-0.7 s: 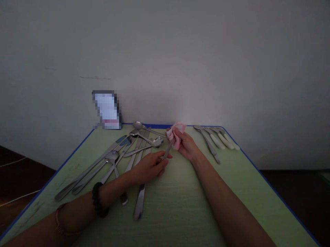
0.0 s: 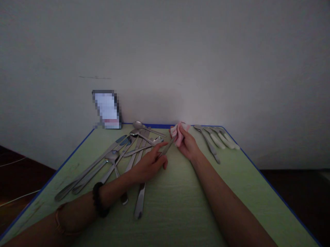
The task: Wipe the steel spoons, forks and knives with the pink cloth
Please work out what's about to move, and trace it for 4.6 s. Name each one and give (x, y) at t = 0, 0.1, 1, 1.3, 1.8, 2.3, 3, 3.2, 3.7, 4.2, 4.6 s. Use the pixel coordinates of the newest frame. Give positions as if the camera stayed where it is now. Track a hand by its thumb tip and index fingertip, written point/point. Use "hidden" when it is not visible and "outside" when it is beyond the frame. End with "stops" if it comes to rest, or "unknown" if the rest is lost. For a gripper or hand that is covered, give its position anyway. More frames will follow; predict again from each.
pink cloth: (179, 133) (180, 133) (177, 135) (173, 136) (173, 136) (172, 138) (172, 139) (173, 136) (179, 133) stops
left hand: (167, 155)/(169, 145) (169, 156)/(173, 152) (171, 158)/(170, 167) (170, 157)/(168, 166) (169, 156)/(168, 166) (168, 154)/(167, 164) (169, 154)/(167, 163) (169, 159)/(164, 169) (164, 155)/(170, 156) (168, 154)/(171, 153) (168, 154)/(172, 153)
right hand: (177, 124)/(176, 125) (180, 122)/(178, 124) (176, 124)/(173, 128) (171, 128)/(167, 134) (171, 128)/(166, 133) (170, 134)/(167, 136) (169, 134)/(166, 137) (172, 127)/(170, 131) (178, 124)/(179, 124) (174, 126)/(173, 127) (176, 124)/(174, 127)

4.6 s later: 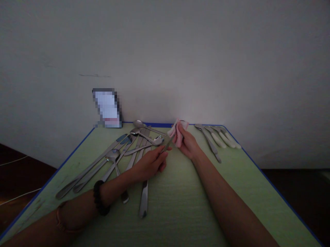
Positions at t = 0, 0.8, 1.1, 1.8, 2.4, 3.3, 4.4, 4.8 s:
left hand: (169, 152)/(173, 152) (167, 151)/(172, 152) (167, 149)/(172, 151) (166, 152)/(169, 142) stops
right hand: (177, 122)/(175, 126) (176, 124)/(174, 128) (175, 126)/(174, 126) (177, 128)/(175, 123) (178, 128)/(174, 124) (178, 122)/(173, 127) (172, 131)/(171, 127) (171, 130)/(171, 127)

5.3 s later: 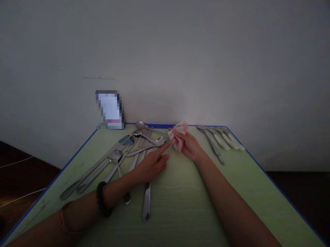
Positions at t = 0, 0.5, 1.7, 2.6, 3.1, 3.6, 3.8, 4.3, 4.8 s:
right hand: (173, 131)/(173, 129) (174, 132)/(173, 129) (173, 132)/(173, 129) (174, 132)/(173, 128) (174, 133)/(173, 128) (183, 121)/(174, 126) (179, 124)/(174, 128) (174, 130)/(173, 127) (180, 123)/(174, 127)

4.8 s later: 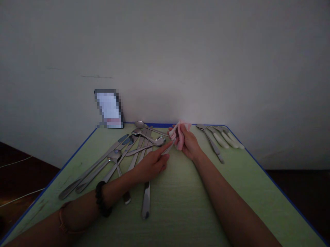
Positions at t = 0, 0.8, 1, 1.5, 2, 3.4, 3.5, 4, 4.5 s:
right hand: (180, 122)/(173, 126) (175, 132)/(174, 125) (174, 131)/(174, 125) (176, 125)/(174, 126) stops

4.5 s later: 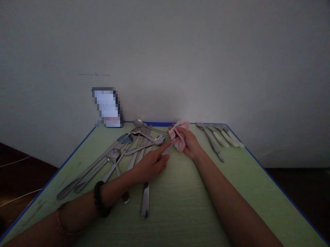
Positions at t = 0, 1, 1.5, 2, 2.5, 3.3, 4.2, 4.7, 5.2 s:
pink cloth: (178, 135) (178, 134) (177, 133) (177, 133) (178, 131) (176, 135) (179, 132) (178, 127) (178, 127)
left hand: (169, 155)/(172, 142) (169, 156)/(172, 142) (168, 155)/(171, 141) (168, 155)/(171, 142) (168, 153)/(170, 140) (169, 154)/(169, 140) (170, 156)/(172, 139) (168, 151)/(172, 134) (167, 151)/(170, 135)
right hand: (176, 126)/(173, 125) (173, 130)/(173, 125) (175, 125)/(173, 126) (176, 124)/(172, 125) (177, 123)/(175, 126) (173, 131)/(172, 128) (178, 124)/(175, 126) (177, 120)/(173, 123) (176, 120)/(173, 124)

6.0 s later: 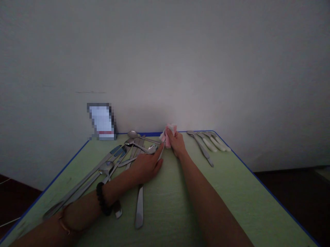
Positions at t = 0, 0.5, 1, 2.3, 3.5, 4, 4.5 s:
pink cloth: (168, 135) (169, 135) (170, 137) (168, 138) (170, 138) (166, 138) (188, 153)
long steel spoon: (163, 148) (163, 148) (164, 149) (162, 150) (161, 145) (160, 146) (173, 157)
left hand: (161, 159)/(162, 144) (160, 159)/(162, 144) (160, 159)/(163, 144) (161, 161)/(161, 144) (161, 151)/(160, 157) (161, 149)/(161, 156) (164, 163)/(161, 173)
right hand: (167, 128)/(164, 133) (167, 128)/(164, 132) (170, 129)/(165, 134) (167, 133)/(164, 134) (170, 131)/(169, 132) (166, 129)/(166, 132) (181, 152)/(191, 152)

